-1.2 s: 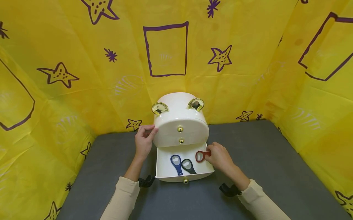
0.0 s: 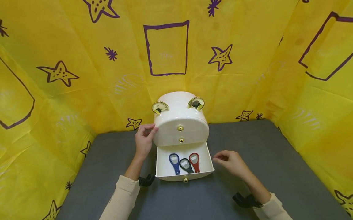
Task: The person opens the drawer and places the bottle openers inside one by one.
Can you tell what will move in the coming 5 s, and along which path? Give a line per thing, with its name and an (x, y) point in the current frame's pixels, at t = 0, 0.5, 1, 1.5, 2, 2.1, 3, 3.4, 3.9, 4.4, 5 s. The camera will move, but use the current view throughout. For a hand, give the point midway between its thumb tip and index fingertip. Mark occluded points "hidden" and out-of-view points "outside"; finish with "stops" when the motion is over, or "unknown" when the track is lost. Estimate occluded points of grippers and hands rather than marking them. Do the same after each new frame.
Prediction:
red bottle opener: (195, 161) (195, 161) (195, 161) (195, 161) (194, 158) (194, 156) (192, 146) hidden hidden hidden hidden
white drawer with gold knob: (184, 164) (184, 164) (184, 164) (184, 165) (183, 162) (183, 161) (183, 152) (183, 150) stops
right hand: (213, 161) (204, 185) (188, 192) (180, 186) (180, 181) (180, 178) (179, 162) (179, 159) (178, 157) stops

